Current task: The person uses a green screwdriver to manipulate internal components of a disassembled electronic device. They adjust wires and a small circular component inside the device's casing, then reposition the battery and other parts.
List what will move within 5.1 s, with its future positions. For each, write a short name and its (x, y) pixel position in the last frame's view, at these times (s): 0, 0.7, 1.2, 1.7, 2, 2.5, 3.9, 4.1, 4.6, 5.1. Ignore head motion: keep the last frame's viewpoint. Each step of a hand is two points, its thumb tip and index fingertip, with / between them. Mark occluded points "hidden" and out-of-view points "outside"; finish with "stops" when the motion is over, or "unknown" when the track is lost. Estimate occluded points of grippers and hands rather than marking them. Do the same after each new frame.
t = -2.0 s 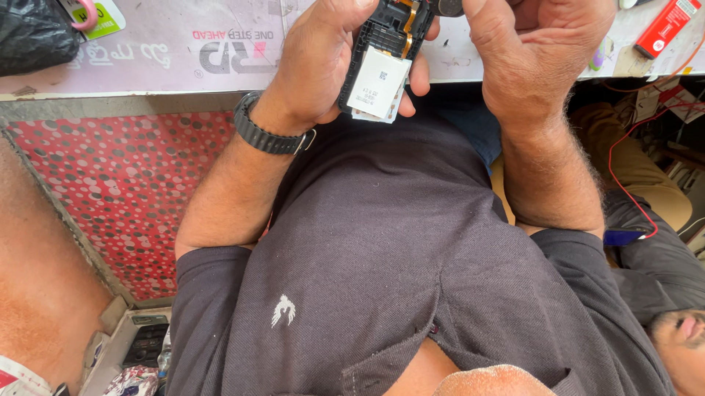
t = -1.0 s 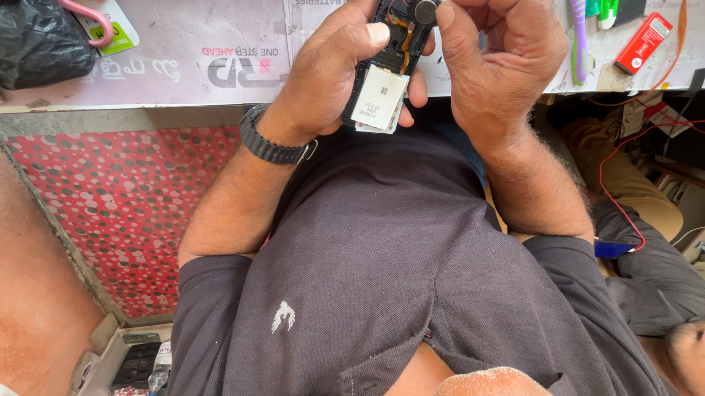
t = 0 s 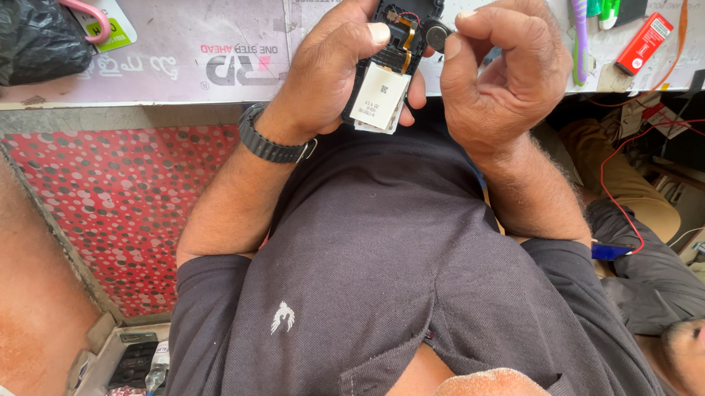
opened black electronic device casing: (391, 53) (395, 50) (392, 52) (394, 54) (394, 52) (394, 54) (400, 44) (399, 44) (397, 51) (374, 43)
small round black speaker: (437, 36) (444, 44) (445, 32) (447, 35) (445, 42) (445, 41) (436, 5) (434, 5) hidden hidden
flat white battery: (380, 98) (378, 95) (376, 95) (378, 97) (377, 95) (377, 95) (383, 91) (381, 91) (383, 90) (376, 62)
left hand: (377, 28)/(412, 7) (371, 15)/(414, 34) (370, 21)/(412, 35) (370, 20)/(413, 32) (368, 16)/(410, 41) (365, 16)/(412, 35) (382, 26)/outside (382, 28)/(426, 2) (378, 26)/(414, 42) outside/(404, 18)
right hand: (454, 27)/(471, 24) (461, 36)/(480, 28) (465, 25)/(483, 22) (470, 24)/(485, 19) (470, 33)/(486, 23) (471, 28)/(483, 21) (440, 23)/outside (437, 22)/(452, 5) (439, 9)/(438, 19) (435, 15)/(461, 27)

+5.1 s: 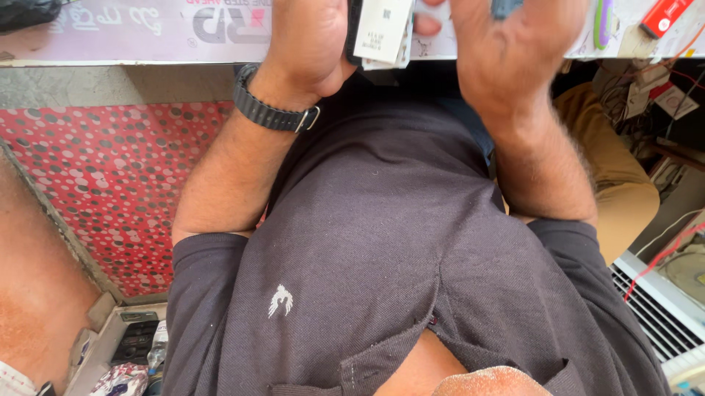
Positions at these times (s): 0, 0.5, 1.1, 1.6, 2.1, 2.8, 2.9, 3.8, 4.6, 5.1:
opened black electronic device casing: (380, 7) outside outside outside outside (394, 1) (393, 1) (394, 2) outside outside
flat white battery: (382, 29) (370, 1) (373, 18) (367, 16) (377, 45) (379, 51) (379, 50) (379, 52) (387, 50) (390, 50)
right hand: outside (363, 46)/outside (355, 60)/(399, 7) (347, 73)/(397, 7) outside outside outside (406, 24)/(429, 11) outside outside

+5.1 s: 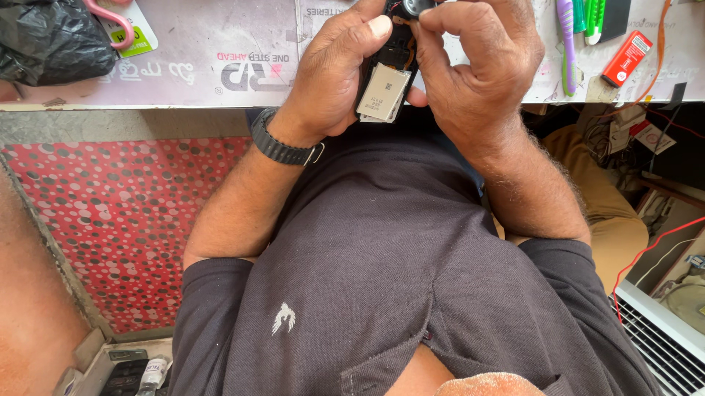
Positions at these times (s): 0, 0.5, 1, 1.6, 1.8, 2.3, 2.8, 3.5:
opened black electronic device casing: (393, 53) (391, 60) (393, 57) (388, 63) (388, 64) (384, 59) (384, 59) (377, 53)
small round black speaker: (416, 6) (409, 8) (407, 11) (399, 18) (397, 18) (395, 21) (393, 20) hidden
flat white battery: (383, 93) (379, 96) (377, 95) (372, 103) (372, 103) (372, 102) (372, 101) (363, 95)
left hand: (377, 23)/outside (376, 26)/(422, 7) (381, 25)/(420, 1) (384, 21)/(410, 34) (384, 22)/(412, 38) (356, 7)/(413, 34) outside/(410, 35) (357, 9)/(395, 25)
right hand: (422, 17)/(431, 19) (409, 29)/(420, 26) (414, 31)/(435, 6) (418, 23)/(428, 23) (413, 24)/(426, 24) (430, 5)/(420, 21) (427, 15)/(438, 18) (366, 132)/(383, 87)

